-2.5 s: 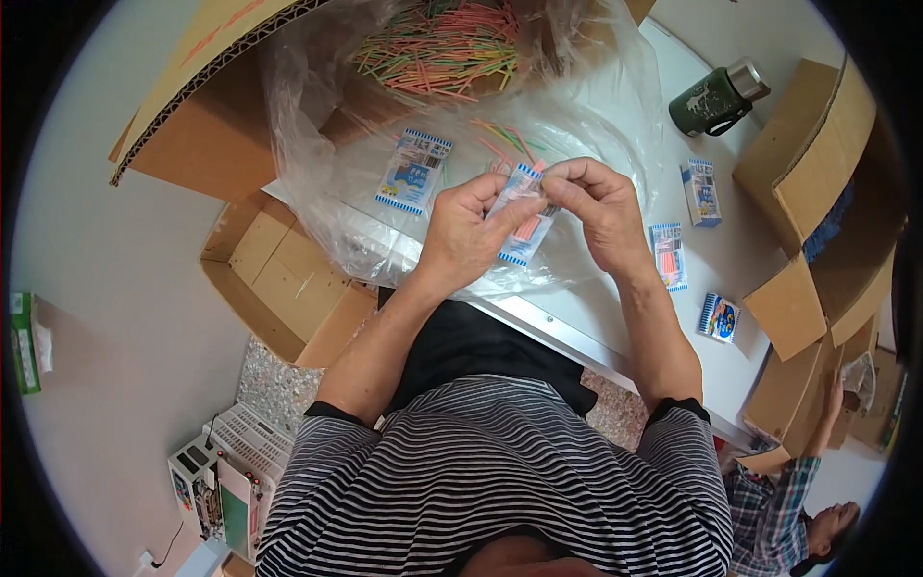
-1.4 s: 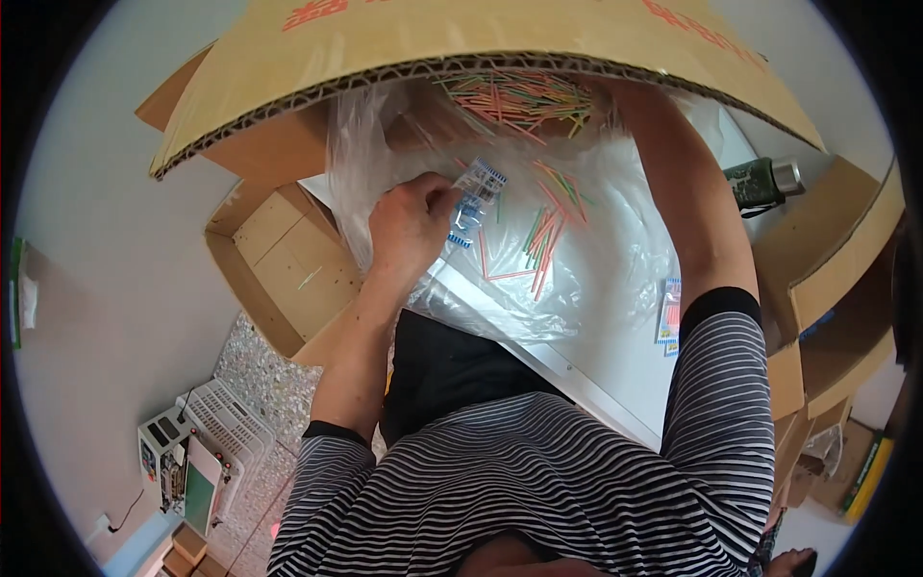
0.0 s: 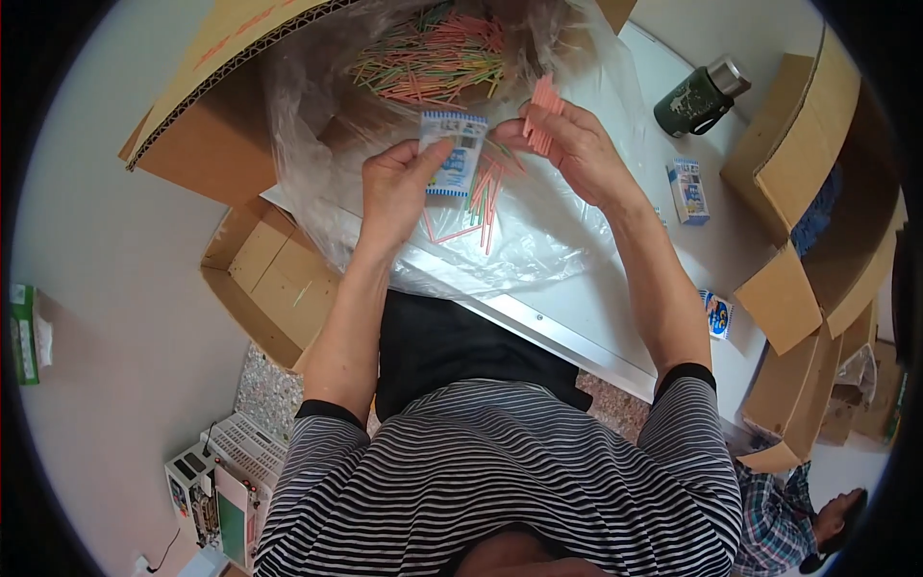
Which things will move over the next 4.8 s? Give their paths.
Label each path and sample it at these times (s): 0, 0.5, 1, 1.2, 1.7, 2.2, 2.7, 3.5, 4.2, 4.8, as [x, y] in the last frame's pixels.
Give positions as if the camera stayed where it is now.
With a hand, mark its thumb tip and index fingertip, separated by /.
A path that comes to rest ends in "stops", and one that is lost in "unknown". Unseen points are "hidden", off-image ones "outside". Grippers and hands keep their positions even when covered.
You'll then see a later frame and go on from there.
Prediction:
blue and white candy packet: [451, 153] [491, 191] [488, 189] [487, 189] [475, 174] [634, 221] [630, 231] stops
bunch of pink candy sticks: [544, 115] [544, 97] [518, 112] [510, 118] [477, 177] [635, 222] [631, 234] stops
stack of empty packets with barcode backs: [688, 192] [688, 192] [688, 192] [688, 192] [688, 192] [688, 192] [677, 179] [674, 165] [708, 207] [708, 207]
stack of empty packets with blue logo: [717, 316] [717, 316] [717, 316] [717, 316] [717, 316] [717, 316] [717, 316] [717, 316] [722, 316] [677, 332]
left hand: [441, 143]/[448, 150] [484, 177]/[492, 192] [484, 174]/[491, 178] [481, 171]/[488, 170] [463, 154]/[473, 148] [415, 149]/[400, 156] [452, 165]/[440, 167] [525, 188]/[521, 188] [565, 224]/[560, 216] [623, 313]/[616, 296]
right hand: [535, 108]/[513, 114] [545, 93]/[512, 85] [508, 122]/[484, 123] [500, 125]/[480, 131] [495, 120]/[466, 121] [632, 203]/[631, 189] [682, 173]/[693, 163] [653, 185]/[695, 169] [673, 283]/[714, 271] [666, 350]/[711, 329]

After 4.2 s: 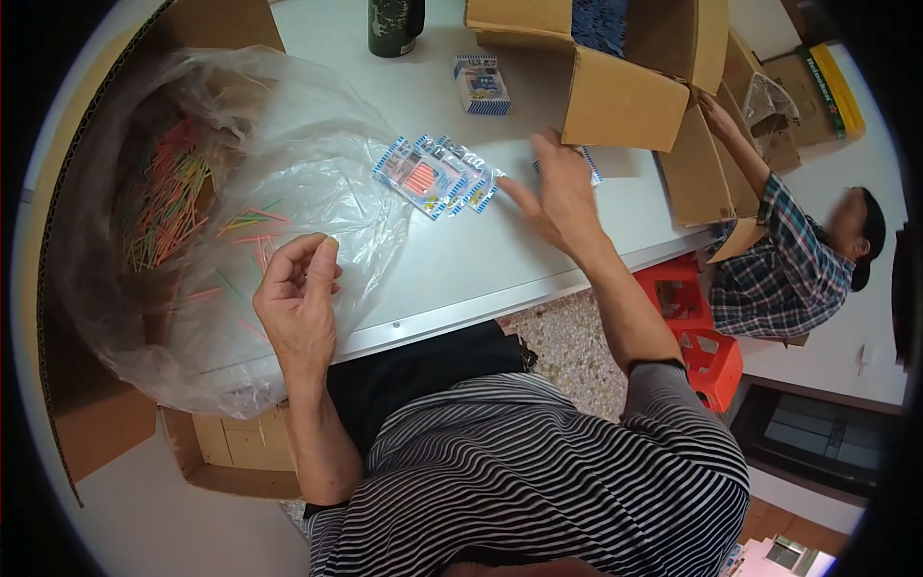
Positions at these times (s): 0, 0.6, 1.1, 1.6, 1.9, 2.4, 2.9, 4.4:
stack of empty packets with blue logo: [580, 167] [550, 216] [464, 261] [458, 284] [451, 292] [414, 287] [377, 303] [394, 296]
left hand: [333, 244]/[330, 237] [458, 263]/[446, 248] [461, 273]/[472, 256] [441, 288]/[459, 268] [431, 297]/[455, 276] [399, 299]/[389, 272] [339, 294]/[380, 242] [391, 270]/[408, 260]
right hand: [503, 182]/[537, 136] [547, 245]/[578, 188] [483, 295]/[495, 208] [478, 270]/[479, 234] [473, 271]/[463, 230] [456, 308]/[443, 272] [422, 313]/[407, 287] [439, 303]/[431, 306]

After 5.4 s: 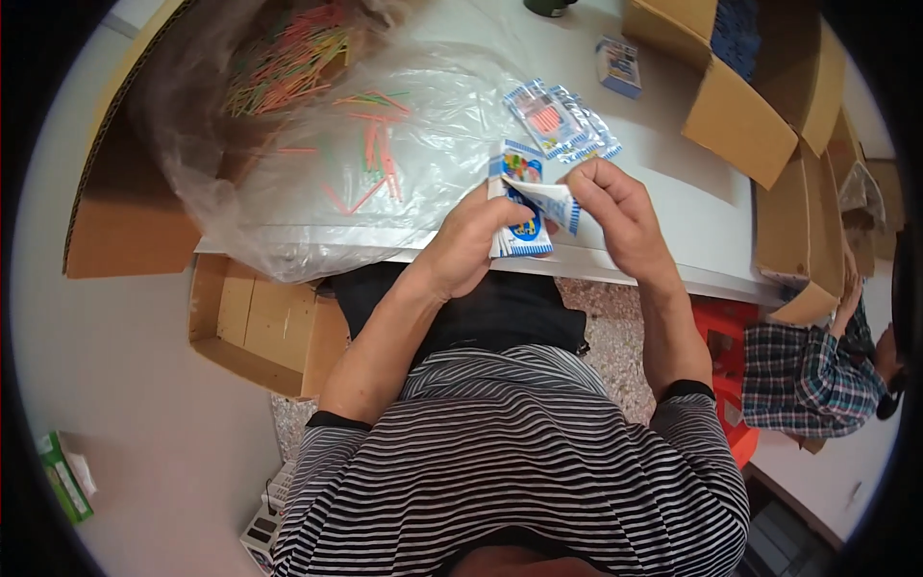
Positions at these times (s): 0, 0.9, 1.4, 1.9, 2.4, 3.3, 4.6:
stack of empty packets with blue logo: [519, 202] [628, 195] [644, 203] stops
blue logo candy packet: [551, 202] [722, 287] [558, 178] [515, 181] [506, 210] [465, 149] [278, 182]
left hand: [527, 210]/[548, 188] [623, 191]/[618, 200] [504, 129]/[532, 151] [487, 144]/[496, 148] [493, 156]/[472, 173] [420, 92]/[454, 135] [268, 172]/[276, 173]
right hand: [578, 191]/[568, 200] [745, 267]/[733, 249] [593, 206]/[581, 182] [542, 135]/[530, 143] [490, 142]/[483, 169] [475, 106]/[472, 114] [286, 156]/[295, 164]

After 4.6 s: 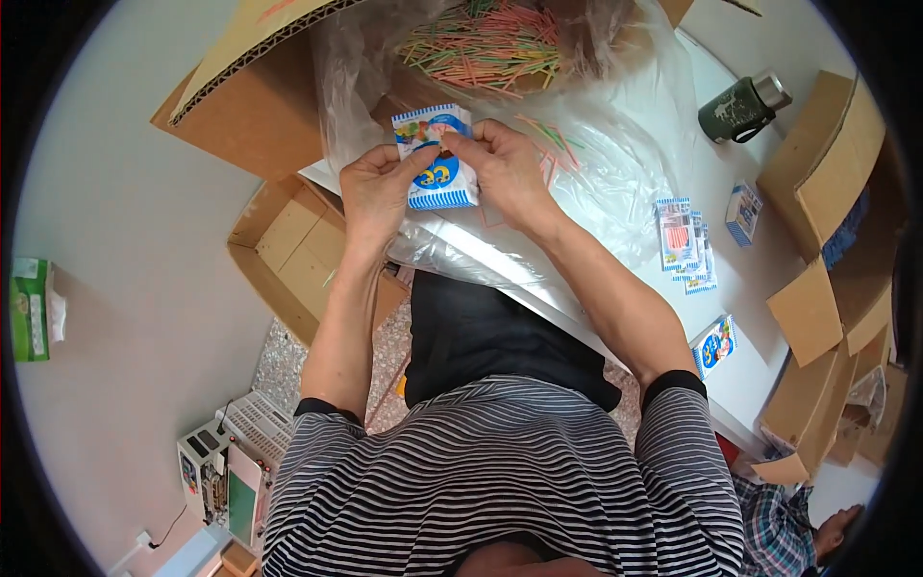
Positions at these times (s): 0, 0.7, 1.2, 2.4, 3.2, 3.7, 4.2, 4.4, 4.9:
blue logo candy packet: [430, 156] [366, 143] [372, 154] [430, 41] [476, 70] [506, 149] [547, 184] [545, 180] [545, 173]
blue logo candy packet: [456, 162] [426, 151] stops
bunch of pink and yellow candy sticks: hidden hidden hidden [509, 54] [570, 87] [586, 101] [587, 109] [579, 114] [559, 119]
left hand: [428, 143]/[431, 146] [372, 145]/[377, 140] [383, 158]/[390, 151] [432, 38]/[442, 28] [471, 65]/[474, 65] [500, 138]/[499, 157] [541, 177]/[534, 193] [539, 171]/[536, 181] [535, 156]/[538, 149]
right hand: [451, 137]/[451, 148] [447, 134]/[460, 125] [485, 67]/[487, 61] [500, 55]/[505, 68] [561, 80]/[538, 78] [580, 89]/[553, 88] [585, 101]/[556, 108] [577, 105]/[552, 112] [573, 94]/[531, 99]

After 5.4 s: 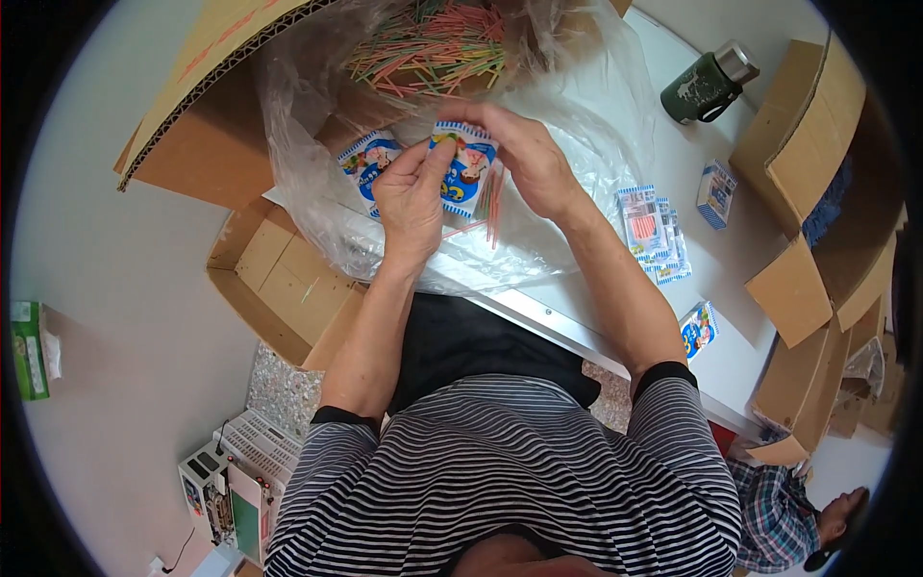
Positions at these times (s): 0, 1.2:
blue logo candy packet: [459, 169] [630, 233]
left hand: [448, 144]/[456, 135] [382, 169]/[362, 172]
right hand: [488, 118]/[455, 103] [533, 97]/[534, 83]

